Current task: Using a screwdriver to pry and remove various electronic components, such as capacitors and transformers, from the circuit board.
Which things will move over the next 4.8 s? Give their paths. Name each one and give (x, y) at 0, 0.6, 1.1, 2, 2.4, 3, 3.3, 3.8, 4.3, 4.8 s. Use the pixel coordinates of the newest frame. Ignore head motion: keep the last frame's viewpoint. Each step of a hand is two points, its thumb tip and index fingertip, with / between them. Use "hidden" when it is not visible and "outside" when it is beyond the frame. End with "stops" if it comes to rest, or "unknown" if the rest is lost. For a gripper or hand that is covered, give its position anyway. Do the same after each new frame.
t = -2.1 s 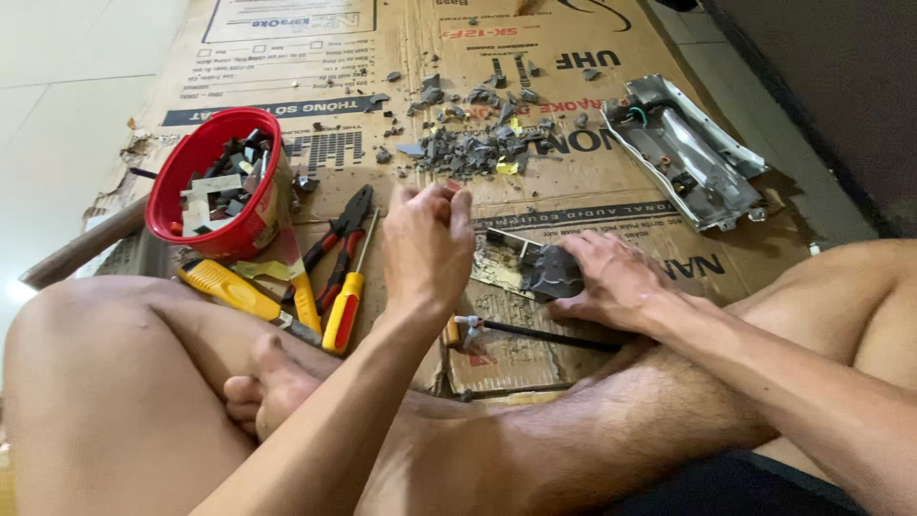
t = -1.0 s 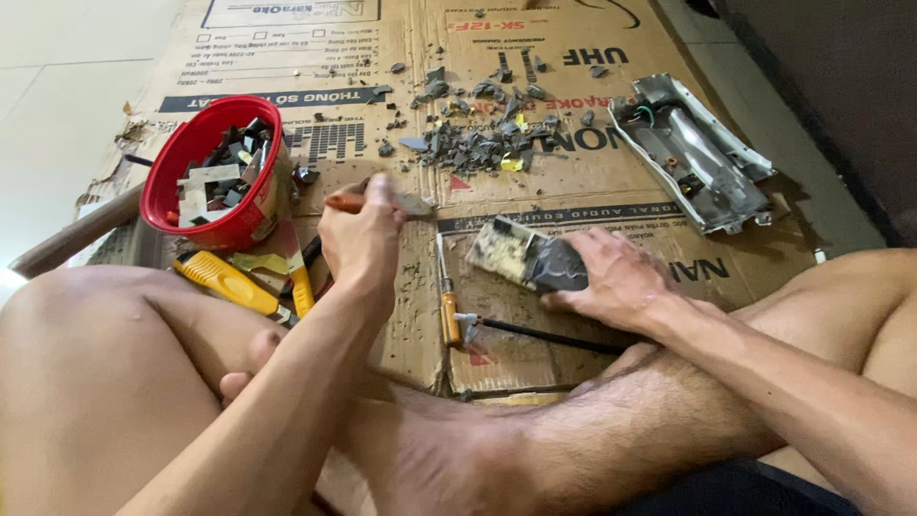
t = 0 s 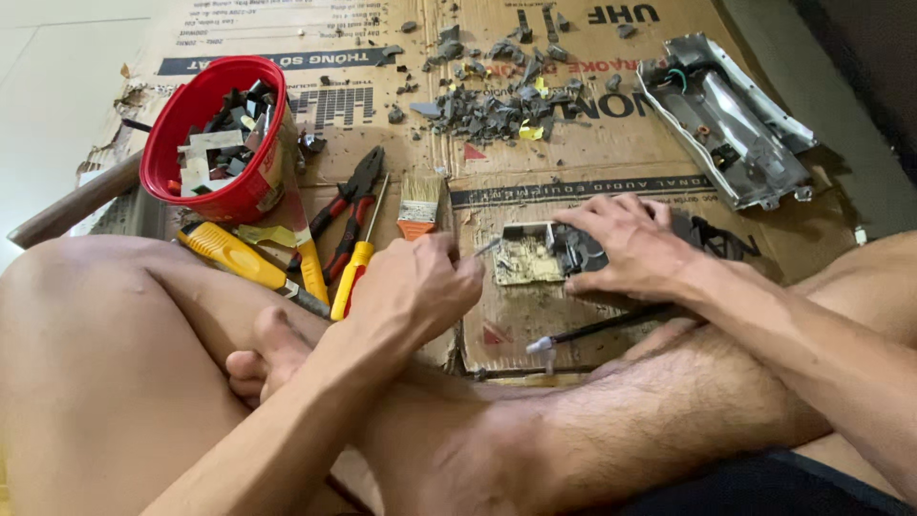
small amber-handled flat screwdriver: (461, 259) (467, 250) (473, 247) (496, 256) (508, 228) (473, 243) (454, 251) (471, 254) (461, 257) (454, 243)
left hand: (479, 262)/(459, 277) (450, 265)/(451, 269) (438, 267)/(476, 257) (474, 266)/(470, 276) (476, 242)/(474, 256) (497, 248)/(482, 258) (458, 251)/(465, 260) (469, 260)/(473, 273) (463, 266)/(465, 278) (486, 222)/(480, 242)
right hand: (567, 289)/(555, 221) (560, 284)/(556, 219) (560, 286)/(555, 220) (569, 276)/(550, 217) (568, 278)/(553, 217) (555, 275)/(551, 218) (509, 225)/(535, 227) (496, 224)/(531, 228) (501, 240)/(531, 229) (525, 282)/(553, 232)

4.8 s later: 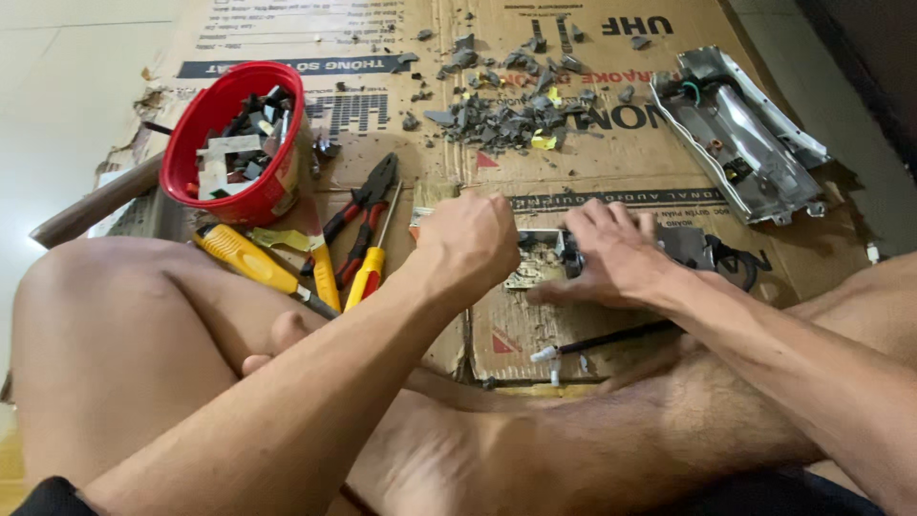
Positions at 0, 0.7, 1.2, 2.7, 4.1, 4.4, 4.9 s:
small amber-handled flat screwdriver: (469, 251) (459, 233) (471, 264) stops
red and black pliers: (364, 206) (364, 206) (364, 206) (370, 200) (427, 215) (423, 221) (512, 252)
long yellow-handled screwdriver: (375, 252) (375, 252) (375, 252) (375, 252) (305, 224) stops
left hand: (499, 231)/(492, 250) (468, 258)/(460, 268) (443, 252)/(439, 254) (368, 223)/(336, 202) (419, 244)/(414, 242) (432, 251)/(421, 250) (505, 292)/(529, 264)
right hand: (536, 291)/(564, 241) (527, 266)/(555, 229) (532, 250)/(534, 240) (589, 305)/(589, 230) (580, 278)/(608, 218) stops

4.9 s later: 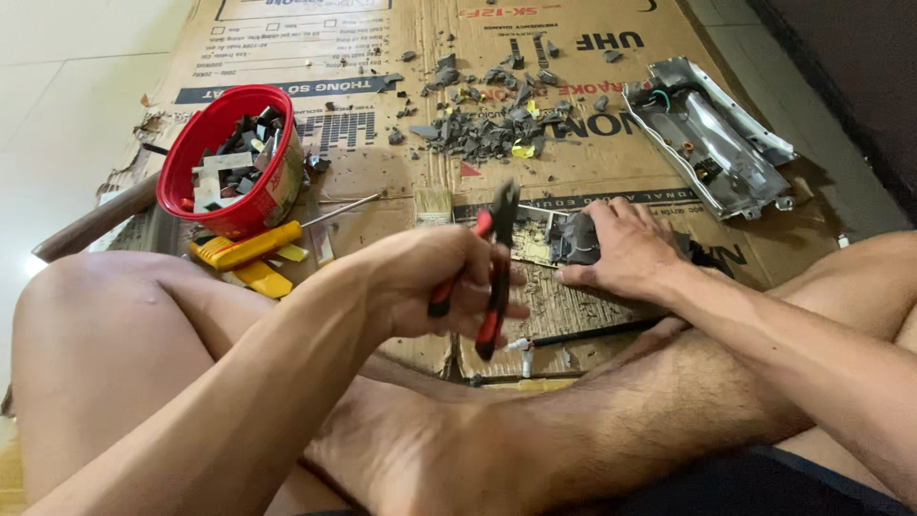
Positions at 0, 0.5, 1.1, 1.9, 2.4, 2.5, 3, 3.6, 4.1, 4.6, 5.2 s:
red and black pliers: (490, 249) (500, 276) (508, 268) (513, 263) (500, 246) (502, 241) (515, 264) (506, 225) (501, 254) (516, 248) (515, 245)
left hand: (482, 286)/(508, 260) (504, 272)/(507, 269) (521, 256)/(520, 262) (522, 252)/(526, 260) (509, 291)/(492, 278) (509, 275)/(495, 272) (533, 239)/(535, 252) (522, 262)/(505, 273) (523, 239)/(520, 248) (514, 226)/(527, 225) (491, 230)/(511, 221)
right hand: (557, 279)/(588, 217) (570, 273)/(588, 216) (567, 273)/(585, 218) (562, 266)/(587, 212) (568, 272)/(586, 217) (567, 269)/(588, 214) (570, 271)/(585, 216) (555, 254)/(591, 205) (567, 266)/(584, 213) (566, 271)/(582, 213) (563, 264)/(580, 210)

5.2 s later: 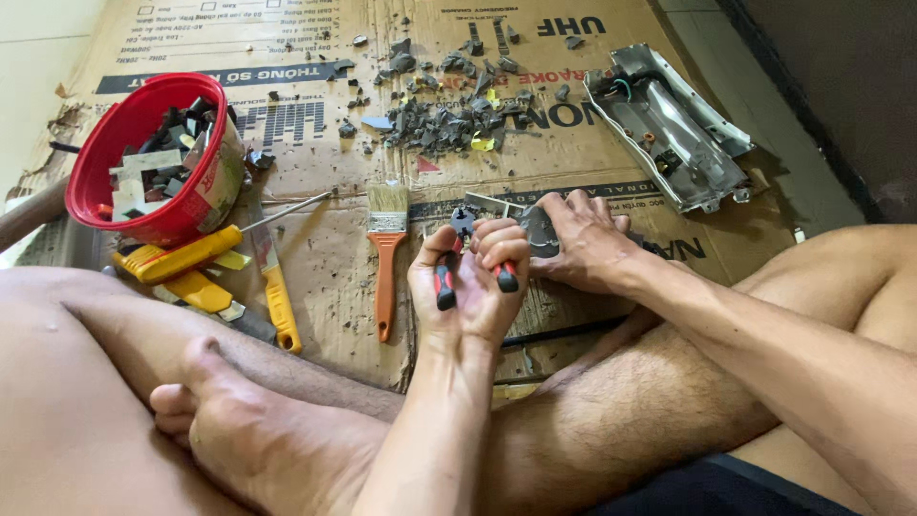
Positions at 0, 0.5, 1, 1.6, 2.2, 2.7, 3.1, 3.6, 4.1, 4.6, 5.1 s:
circuit board in gray potting with black cable: (545, 232) (542, 227) (533, 233) (531, 235) (528, 234) (532, 236) (533, 242) (535, 256) stops
red and black pliers: (468, 251) (463, 249) (435, 250) (433, 251) (413, 239) (409, 247) (390, 232) (385, 255) (394, 259) (404, 255) (406, 257)
left hand: (444, 234)/(465, 225) (432, 236)/(451, 227) (462, 277)/(435, 285) (452, 291)/(413, 277) (433, 277)/(417, 287) (390, 254)/(378, 239) (382, 265)/(364, 231) (361, 272)/(366, 240) (364, 280)/(379, 241) (371, 278)/(387, 232) (369, 285)/(386, 233)
right hand: (524, 265)/(541, 208) (527, 257)/(541, 208) (502, 267)/(534, 212) (495, 270)/(533, 215) (495, 268)/(537, 212) (497, 264)/(537, 214) (507, 279)/(534, 221) (508, 294)/(532, 233) (475, 240)/(498, 233) (495, 244)/(500, 231) (456, 227)/(496, 231)

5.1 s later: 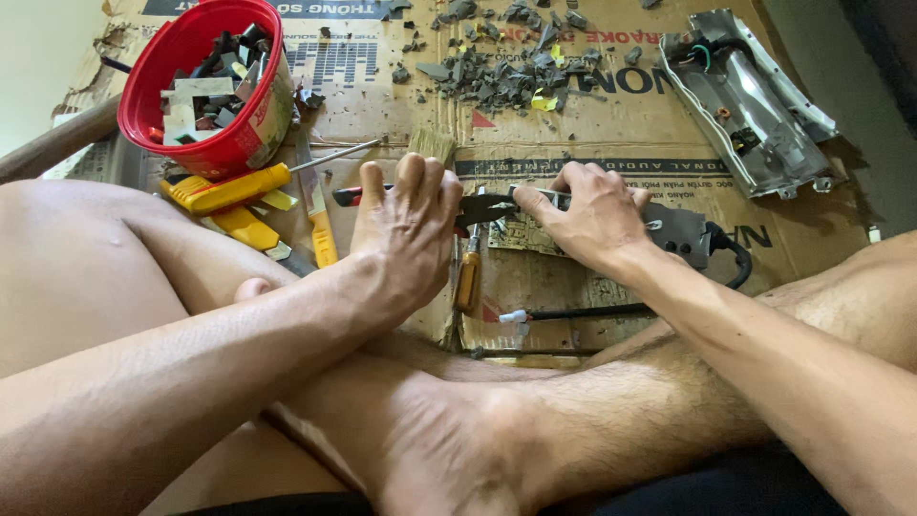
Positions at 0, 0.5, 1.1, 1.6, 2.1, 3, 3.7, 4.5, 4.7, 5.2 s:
circuit board in gray potting with black cable: (595, 226) (601, 226) (600, 227) (599, 225) (602, 223) (611, 229) (612, 238) (603, 234) (598, 227) (604, 223)
small amber-handled flat screwdriver: (471, 255) (471, 255) (471, 255) (471, 255) (471, 255) (471, 255) (471, 255) (501, 306) (516, 304) (509, 298)
red and black pliers: (458, 211) (453, 210) (457, 195) (462, 210) (470, 224) (455, 231) (415, 221) stops
left hand: (418, 236)/(438, 184) (424, 223)/(421, 200) (421, 212)/(437, 178) (439, 212)/(427, 198) (455, 227)/(441, 231) (447, 247)/(434, 240) (502, 239)/(501, 234) (512, 243)/(506, 241) (534, 281)/(506, 255) (522, 277)/(489, 246)
right hand: (515, 183)/(552, 194) (517, 205)/(556, 193) (526, 214)/(556, 195) (533, 241)/(555, 190) (530, 243)/(555, 187) (535, 210)/(539, 199) (519, 232)/(515, 196) (507, 236)/(521, 234) (528, 223)/(553, 184) (536, 198)/(556, 193)

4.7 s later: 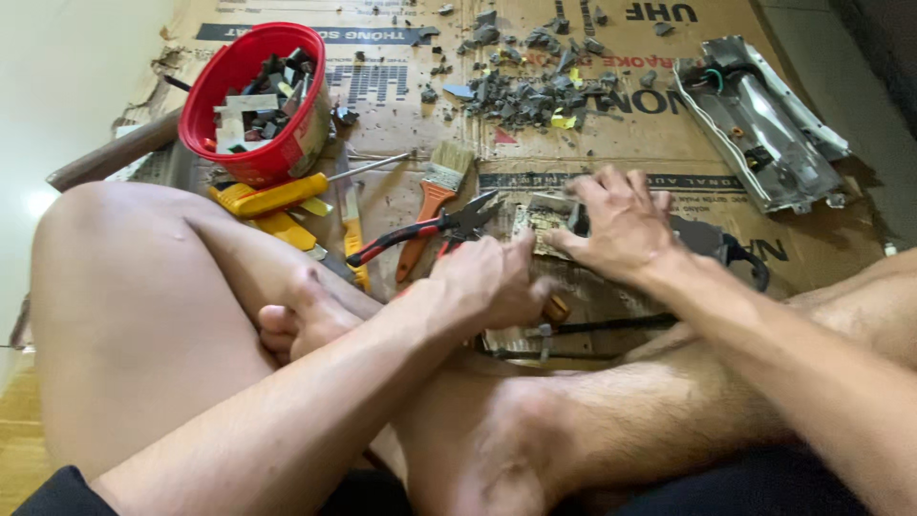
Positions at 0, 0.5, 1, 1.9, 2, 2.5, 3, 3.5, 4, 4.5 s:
small amber-handled flat screwdriver: (542, 297) (527, 303) (520, 232) (537, 210) (531, 211) (521, 217) hidden hidden hidden hidden
left hand: (553, 285)/(525, 261) (542, 280)/(509, 252) (513, 243)/(515, 237) (531, 216)/(533, 234) (527, 216)/(537, 232) (512, 250)/(517, 254) (521, 248)/(525, 251) (517, 254)/(523, 259) (522, 243)/(523, 245) (540, 236)/(536, 241)
right hand: (546, 232)/(570, 195) (554, 208)/(572, 205) (556, 199)/(569, 206) (557, 201)/(574, 203) (558, 206)/(575, 209) (548, 205)/(569, 212) (553, 208)/(570, 209) (552, 201)/(570, 209) (553, 196)/(572, 206) (557, 204)/(577, 203)

